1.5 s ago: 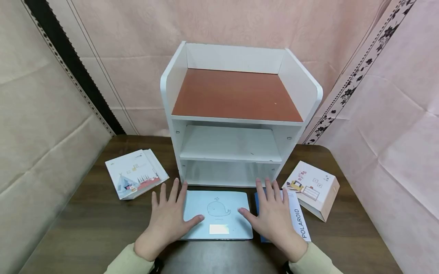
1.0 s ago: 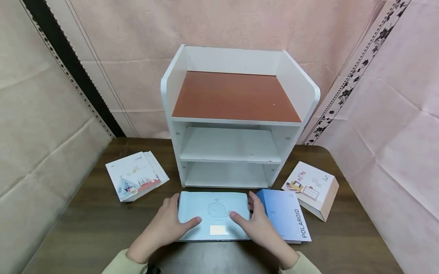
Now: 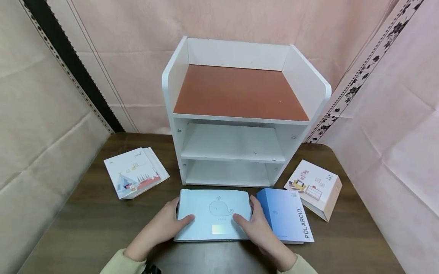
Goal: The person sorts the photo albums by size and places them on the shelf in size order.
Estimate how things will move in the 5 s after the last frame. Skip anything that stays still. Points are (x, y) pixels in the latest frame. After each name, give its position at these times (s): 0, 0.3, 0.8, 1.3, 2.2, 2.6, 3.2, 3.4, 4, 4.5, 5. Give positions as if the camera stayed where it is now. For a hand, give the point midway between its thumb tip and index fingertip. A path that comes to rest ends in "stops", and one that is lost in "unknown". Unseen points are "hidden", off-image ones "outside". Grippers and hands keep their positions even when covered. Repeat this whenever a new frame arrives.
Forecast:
light blue whale album: (213, 215) (213, 215) (213, 215) (212, 214) (211, 214) (213, 213) (212, 208) (214, 206) (224, 204) (230, 193) (223, 185)
left hand: (185, 205) (186, 203) (186, 201) (187, 200) (188, 198) (187, 194) (181, 191) (182, 191) (193, 196) (198, 199) (190, 192)
right hand: (241, 205) (240, 205) (239, 206) (238, 206) (239, 205) (242, 202) (242, 209) (245, 208) (255, 202) (264, 193) (255, 194)

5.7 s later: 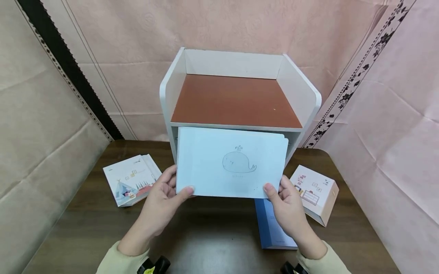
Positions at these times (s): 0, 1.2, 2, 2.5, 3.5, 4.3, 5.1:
light blue whale album: (230, 163) (235, 122) (237, 117) (238, 109) stops
left hand: (188, 176) (187, 134) (189, 128) (195, 118) (195, 130) (214, 194) (253, 208)
right hand: (264, 178) (276, 136) (273, 132) (271, 133) (267, 143) (277, 187) (299, 196)

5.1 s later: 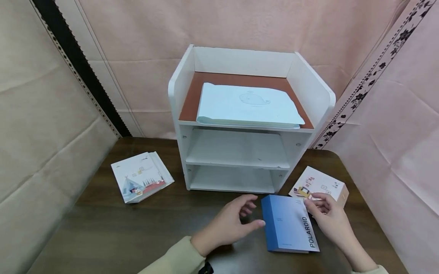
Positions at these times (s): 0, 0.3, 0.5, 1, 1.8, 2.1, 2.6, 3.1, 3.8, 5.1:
white album with furniture illustration and tan spine: (320, 189) (320, 189) (320, 189) (320, 189) (326, 194) (329, 193) (334, 193) (353, 191) (347, 198) (280, 229)
left hand: (260, 209) (279, 209) (291, 208) (308, 201) (303, 197) (302, 197) (302, 198) (307, 195) (311, 197) (257, 228)
right hand: (307, 198) (315, 200) (323, 202) (339, 205) (343, 211) (341, 210) (330, 207) (347, 206) (343, 211) (292, 219)

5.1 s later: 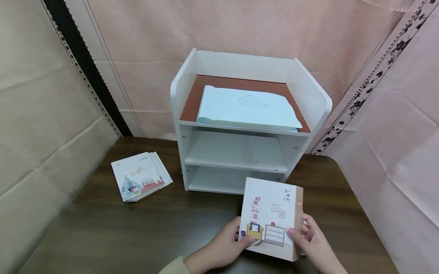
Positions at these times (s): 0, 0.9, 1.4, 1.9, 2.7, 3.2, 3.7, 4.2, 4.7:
white album with furniture illustration and tan spine: (270, 218) (253, 204) (251, 199) (247, 190) (254, 175) (257, 171) (256, 169) stops
left hand: (253, 230) (234, 217) (232, 212) (229, 204) (238, 194) (238, 190) (238, 186) (238, 183) (240, 181)
right hand: (288, 222) (271, 206) (269, 208) (266, 212) (275, 199) (277, 195) (278, 193) (279, 190) (280, 188)

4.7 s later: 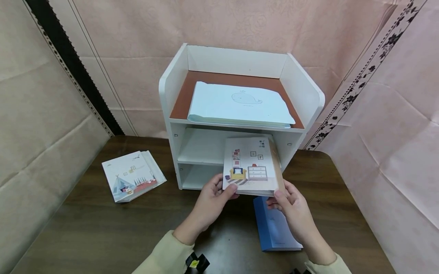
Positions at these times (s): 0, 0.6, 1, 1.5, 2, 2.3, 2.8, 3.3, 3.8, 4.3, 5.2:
white album with furniture illustration and tan spine: (252, 165) (250, 164) (251, 160) (251, 158) (251, 151) (252, 149) stops
left hand: (233, 179) (236, 176) (237, 173) (236, 173) (232, 163) (231, 159) (231, 155) (225, 165) (183, 187) (137, 188) (113, 188)
right hand: (274, 185) (268, 185) (270, 181) (270, 178) (274, 171) (275, 168) (275, 167) (260, 178) (224, 192) (179, 201) (158, 180)

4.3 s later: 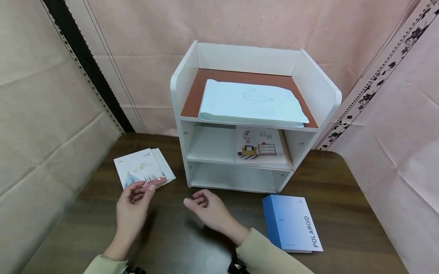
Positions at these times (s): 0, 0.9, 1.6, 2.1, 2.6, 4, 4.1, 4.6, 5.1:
white album with tent illustration: (143, 170) (143, 172) (141, 172) (145, 177) (152, 180) (167, 193) (173, 195) (198, 195) (215, 192)
left hand: (147, 185) (124, 185) (122, 187) (128, 192) (135, 193) (163, 206) (169, 207) (188, 202) (205, 196)
right hand: (188, 199) (168, 177) (166, 179) (166, 188) (169, 190) (190, 202) (194, 202) (210, 204) (223, 203)

